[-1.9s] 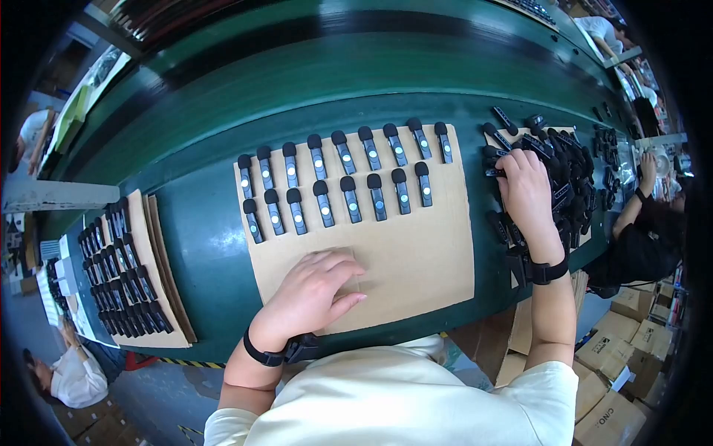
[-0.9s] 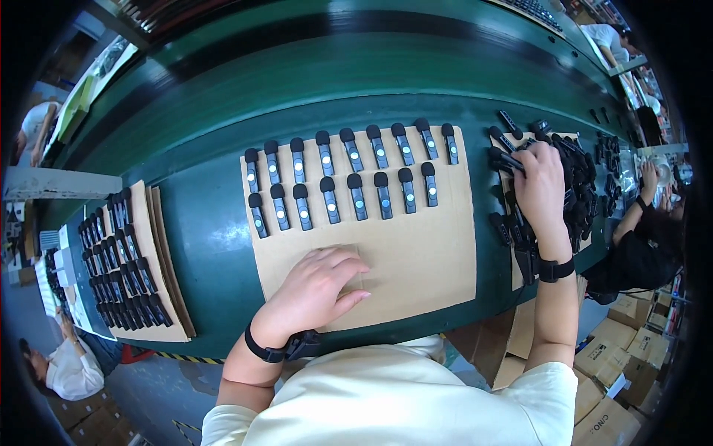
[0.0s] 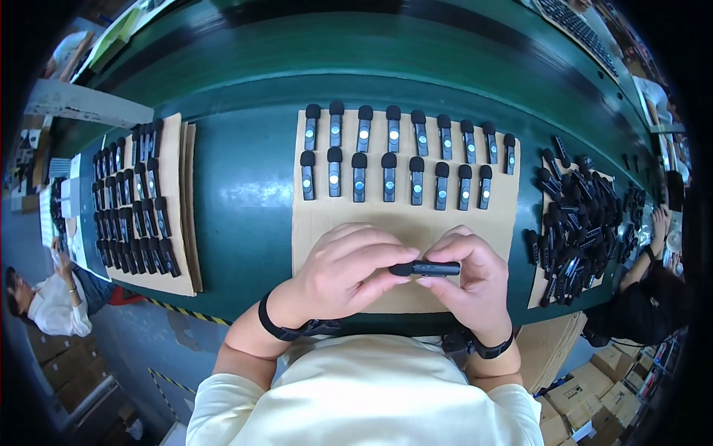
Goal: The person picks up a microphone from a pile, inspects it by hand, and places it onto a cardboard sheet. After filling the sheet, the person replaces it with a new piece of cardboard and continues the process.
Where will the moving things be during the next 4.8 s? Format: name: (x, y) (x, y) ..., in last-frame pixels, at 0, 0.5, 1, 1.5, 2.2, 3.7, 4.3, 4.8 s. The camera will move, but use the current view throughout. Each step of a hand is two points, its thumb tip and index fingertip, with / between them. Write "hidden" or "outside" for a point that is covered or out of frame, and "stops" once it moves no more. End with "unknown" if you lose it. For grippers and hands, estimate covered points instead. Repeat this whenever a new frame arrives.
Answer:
black clip-on microphone: (426, 269) (414, 265) (414, 269) (414, 265) (499, 215) (504, 196) stops
black clip-on microphone: hidden hidden hidden hidden hidden (515, 248) (402, 256) (402, 251)
left hand: (403, 283)/(411, 250) (402, 274)/(408, 249) (402, 276)/(409, 254) (405, 272)/(407, 249) (401, 280)/(405, 254) (395, 282)/(404, 251) (397, 261)/(401, 236) (398, 261)/(399, 240)
right hand: (416, 282)/(434, 261) (417, 274)/(427, 252) (419, 274)/(425, 256) (414, 277)/(429, 258) (495, 233)/(508, 220) (514, 261)/(523, 253) (410, 262)/(418, 240) (411, 260)/(420, 239)

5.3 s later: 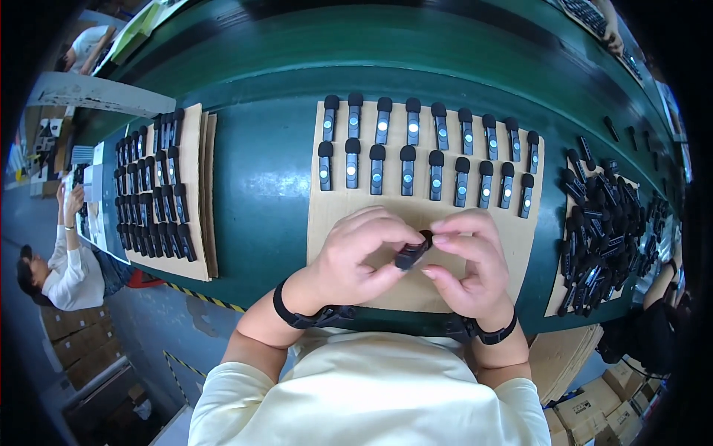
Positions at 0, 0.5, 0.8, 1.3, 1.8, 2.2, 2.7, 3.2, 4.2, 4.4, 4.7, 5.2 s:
black clip-on microphone: (413, 251) (419, 252) (410, 249) (325, 223) (328, 213) stops
black clip-on microphone: (610, 128) (610, 128) (610, 128) (610, 128) (610, 128) (610, 128) (610, 128) (571, 94) (382, 384) (388, 369) (393, 352) (370, 319)
left hand: (412, 259)/(413, 240) (413, 260)/(413, 240) (406, 265)/(405, 239) (334, 231)/(319, 216) (340, 222)/(322, 209) (338, 241)/(313, 223) (352, 248)/(335, 230) (349, 248)/(336, 235) (398, 319)/(396, 298) (402, 320)/(400, 297) (410, 320)/(412, 294) (387, 294)/(386, 270)
right hand: (423, 265)/(433, 242) (427, 259)/(439, 238) (423, 259)/(424, 241) (406, 266)/(397, 241) (404, 263)/(399, 240) (398, 271)/(395, 248) (568, 143)/(570, 137) (569, 112)/(571, 101) (424, 313)/(434, 300) (423, 312)/(433, 297) (422, 306)/(435, 292) (397, 300)/(401, 284)

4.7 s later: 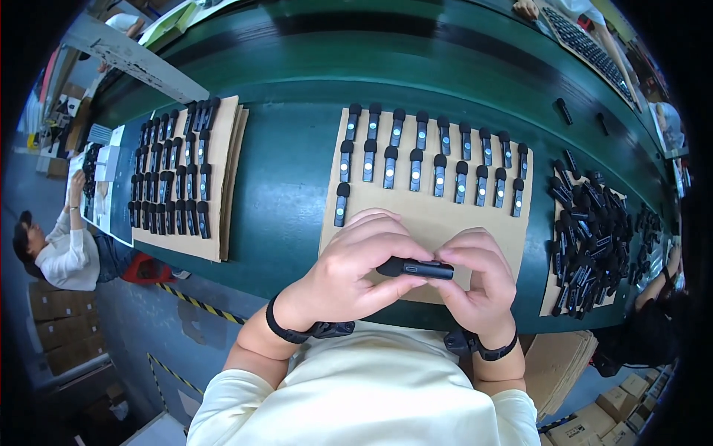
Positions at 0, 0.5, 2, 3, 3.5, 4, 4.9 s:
black clip-on microphone: (417, 268) (395, 253) (359, 201) stops
black clip-on microphone: (564, 110) (564, 110) (564, 110) (465, 100) (383, 238) (392, 250) (386, 236)
left hand: (418, 288)/(421, 259) (395, 269)/(396, 242) (337, 245)/(328, 213) (328, 219)/(327, 201) (394, 266)/(396, 231) (398, 269)/(400, 241) (384, 255)/(383, 225)
right hand: (429, 276)/(441, 257) (406, 272)/(411, 250) (438, 203)/(430, 180) (497, 121)/(497, 107) (423, 261)/(433, 230) (423, 264)/(433, 237) (406, 255)/(411, 236)

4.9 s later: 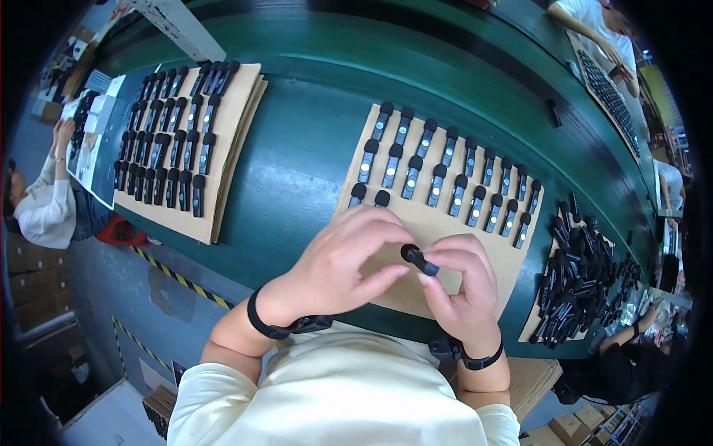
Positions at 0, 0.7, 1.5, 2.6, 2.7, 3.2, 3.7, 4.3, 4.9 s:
black clip-on microphone: (419, 260) (399, 223) stops
black clip-on microphone: (554, 113) (554, 113) (554, 113) (453, 254) (447, 266) (440, 291) (435, 288) (430, 234) (426, 224)
left hand: (398, 269)/(405, 241) (346, 237)/(344, 201) (339, 222)/(336, 193) (416, 268)/(432, 236) (417, 280)/(432, 249) (412, 296)/(425, 273) (416, 295)/(434, 274) (379, 289)/(384, 267) (371, 295)/(374, 275)
right hand: (420, 274)/(430, 257) (400, 255)/(401, 241) (535, 115)/(540, 109) (456, 273)/(460, 250) (445, 283)/(453, 260) (430, 298)/(441, 277) (434, 295)/(448, 279) (427, 261)/(432, 249) (420, 261)/(419, 248)

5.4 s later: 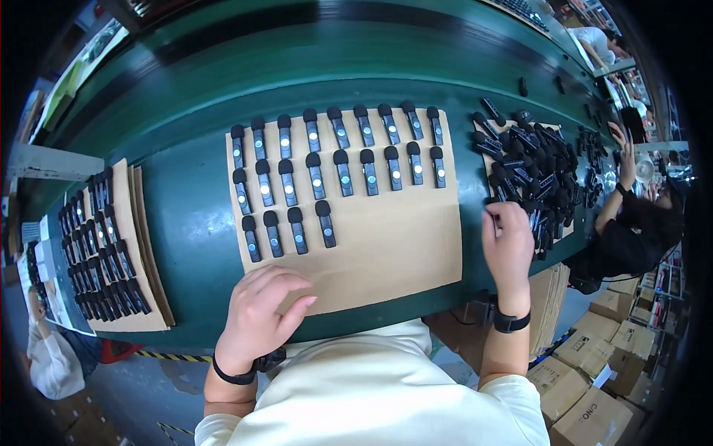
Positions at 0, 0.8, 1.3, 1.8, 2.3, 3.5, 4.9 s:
black clip-on microphone: (495, 216) (390, 268) (346, 285) (342, 282) (345, 281) (341, 278) (356, 222)
left hand: (312, 298)/(304, 287) (346, 293)/(344, 265) (332, 305)/(322, 273) (333, 293)/(328, 267) (334, 291)/(332, 266) (346, 288)/(341, 262) (335, 304)/(331, 282)
right hand: (485, 218)/(490, 212) (408, 272)/(400, 254) (357, 289)/(353, 271) (347, 287)/(347, 263) (349, 284)/(350, 265) (367, 285)/(356, 260) (369, 251)/(362, 237)

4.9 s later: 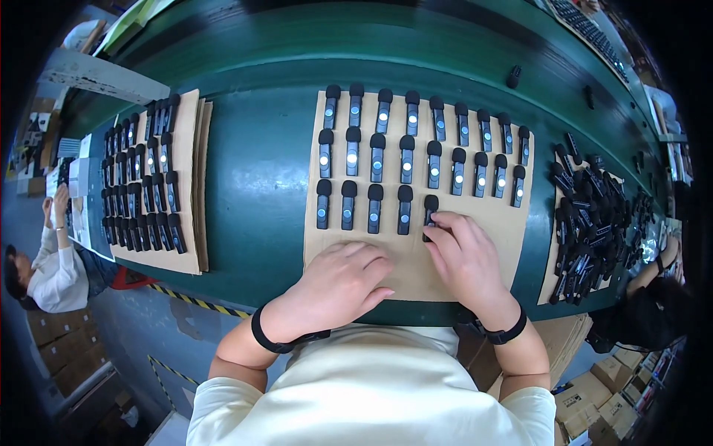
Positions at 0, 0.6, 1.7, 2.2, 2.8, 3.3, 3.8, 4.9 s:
black clip-on microphone: (514, 77) (514, 77) (420, 287) (436, 305) (439, 292) (458, 228) (453, 218) (454, 221)
black clip-on microphone: (589, 97) (589, 97) (589, 97) (589, 97) (589, 97) (589, 97) (589, 97) (512, 53)
left hand: (386, 293)/(390, 270) (390, 300)/(394, 277) (409, 294)/(420, 261) (421, 302)/(422, 271) (417, 290)/(429, 265) (391, 291)/(396, 269) (387, 298)/(390, 274) (369, 283)/(372, 258)
right hand: (433, 249)/(431, 233) (510, 111)/(503, 87) (426, 289)/(435, 260) (427, 298)/(441, 277) (437, 290)/(441, 276) (460, 249)/(462, 242) (454, 248)/(455, 239) (514, 69)/(512, 58)

